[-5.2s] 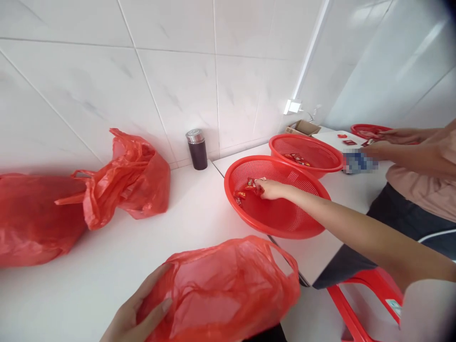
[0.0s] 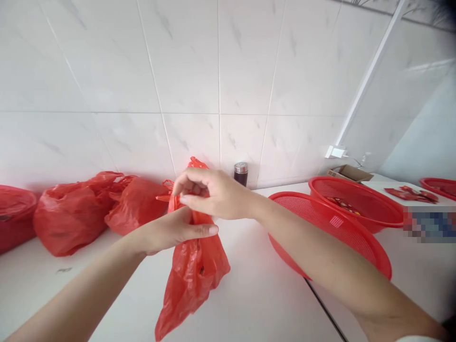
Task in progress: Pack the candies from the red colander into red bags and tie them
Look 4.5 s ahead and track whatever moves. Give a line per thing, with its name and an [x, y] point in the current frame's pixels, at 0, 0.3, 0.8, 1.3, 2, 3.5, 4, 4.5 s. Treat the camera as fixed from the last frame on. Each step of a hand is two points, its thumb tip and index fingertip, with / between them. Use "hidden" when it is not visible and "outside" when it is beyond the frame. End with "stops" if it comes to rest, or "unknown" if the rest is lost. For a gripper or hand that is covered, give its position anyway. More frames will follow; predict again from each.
red plastic bag: [194, 271] [196, 267] [185, 257] [192, 275] [201, 247] [207, 255] stops
right hand: [189, 198]/[180, 198] [204, 207]/[193, 199] [202, 215]/[197, 213] [208, 213]/[206, 226] [215, 229]/[220, 231] [220, 230]/[231, 229] [220, 235]/[229, 230] [236, 222]/[240, 229]

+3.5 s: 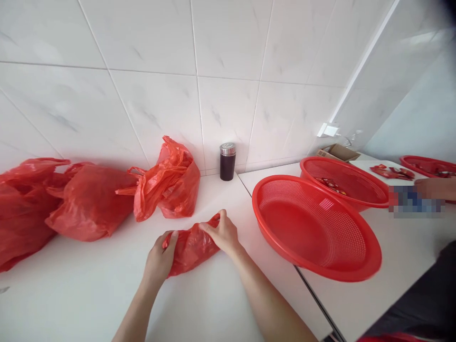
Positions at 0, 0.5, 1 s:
left hand: [176, 232]/[178, 235] [188, 233]/[184, 239] [169, 233]/[171, 248]
right hand: [203, 225]/[216, 221] [204, 229]/[213, 223] [222, 213]/[227, 221]

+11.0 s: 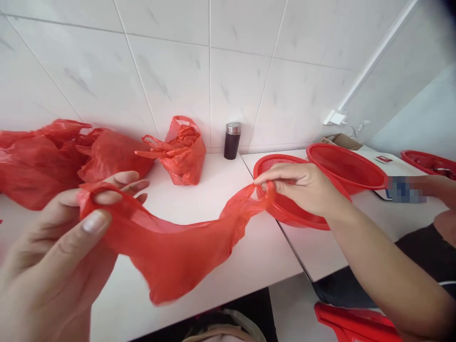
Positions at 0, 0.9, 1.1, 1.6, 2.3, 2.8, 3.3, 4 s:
red plastic bag: [178, 252] [187, 239] [180, 241] [196, 227] [196, 231] [203, 215] stops
right hand: [274, 175]/[263, 175] [203, 193]/[200, 190] [196, 216]/[190, 210] [194, 198]/[192, 208] [203, 207]/[203, 205] [221, 193]/[216, 195] [222, 188]/[221, 195] [230, 179]/[229, 186]

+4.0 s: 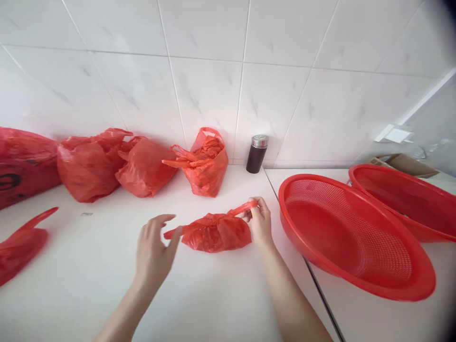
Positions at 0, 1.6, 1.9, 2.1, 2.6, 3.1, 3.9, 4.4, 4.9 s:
red plastic bag: [216, 233] outside outside outside hidden hidden hidden hidden hidden
red plastic colander: [408, 201] [408, 201] [408, 201] [408, 201] [408, 201] [415, 198] [397, 173] [295, 215] [299, 211]
left hand: [183, 229]/[178, 223] outside unknown
right hand: [250, 200]/[248, 208] [224, 220]/[227, 223] [225, 220]/[227, 223] [225, 220]/[227, 223] [257, 263]/[248, 249] [407, 232]/[431, 224] outside [331, 265]/[337, 258] unknown

